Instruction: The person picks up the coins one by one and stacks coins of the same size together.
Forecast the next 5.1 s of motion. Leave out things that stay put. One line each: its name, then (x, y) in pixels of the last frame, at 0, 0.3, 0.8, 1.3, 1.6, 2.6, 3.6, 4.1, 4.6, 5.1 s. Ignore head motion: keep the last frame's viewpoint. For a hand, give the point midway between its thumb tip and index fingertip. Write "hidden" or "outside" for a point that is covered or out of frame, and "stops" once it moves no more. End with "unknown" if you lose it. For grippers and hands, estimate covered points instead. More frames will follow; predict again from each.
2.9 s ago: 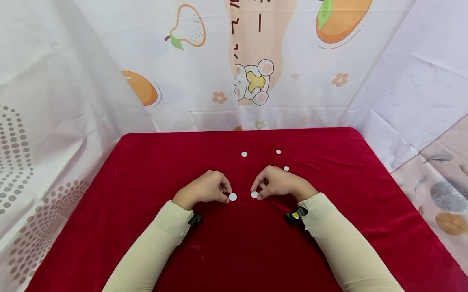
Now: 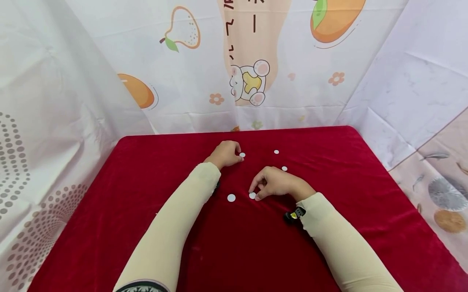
medium silver coin: (242, 155) (242, 155) (242, 154) (243, 155) (243, 154) (242, 154) (239, 155) (236, 157) (238, 164) (237, 170)
left hand: (239, 157) (240, 157) (240, 157) (241, 157) (240, 156) (239, 157) (236, 158) (234, 160) (236, 167) (236, 173)

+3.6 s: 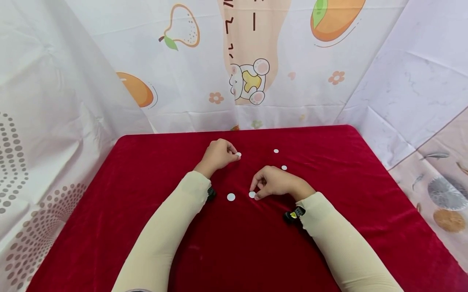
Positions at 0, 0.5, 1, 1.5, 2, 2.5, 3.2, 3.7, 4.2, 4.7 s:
medium silver coin: (238, 154) (236, 156) (238, 164) (237, 169) (239, 174) (241, 179) (244, 188) (246, 192) stops
left hand: (236, 157) (233, 159) (235, 166) (235, 172) (237, 177) (239, 183) (242, 192) (244, 196) stops

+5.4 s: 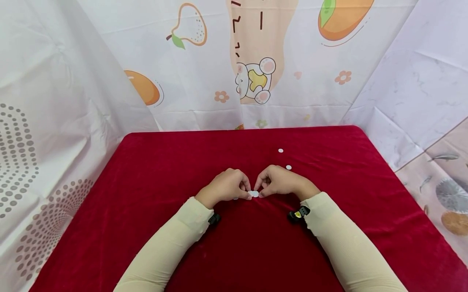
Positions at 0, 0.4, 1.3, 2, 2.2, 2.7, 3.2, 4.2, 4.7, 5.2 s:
right hand: (257, 196) (257, 196) (257, 196) (257, 196) (257, 196) (257, 196) (257, 196) (266, 186) (271, 178) (278, 173)

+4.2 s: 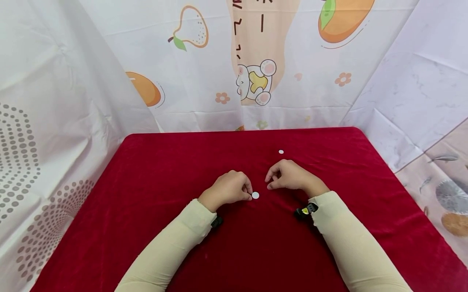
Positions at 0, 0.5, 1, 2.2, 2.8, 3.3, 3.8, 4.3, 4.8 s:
right hand: (267, 187) (272, 179) (279, 174) (291, 171) (291, 171) (289, 173) (287, 177) stops

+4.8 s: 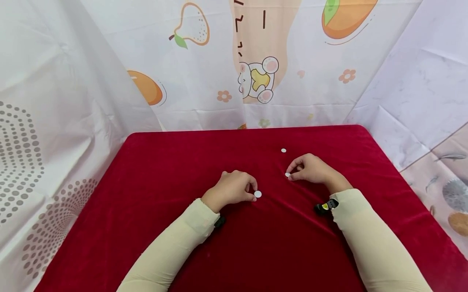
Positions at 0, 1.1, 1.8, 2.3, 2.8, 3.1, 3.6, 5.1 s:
small silver coin: (288, 174) (281, 189) (279, 195) stops
right hand: (288, 178) (282, 193) (279, 198) stops

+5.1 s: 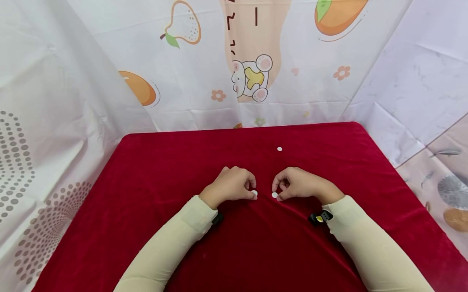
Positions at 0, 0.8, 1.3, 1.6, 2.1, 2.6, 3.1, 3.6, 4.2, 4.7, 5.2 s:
left hand: (254, 195) (258, 178) (261, 172) (262, 170) (265, 163) (276, 150) (278, 152) (278, 157) (279, 157) (278, 158) (274, 159)

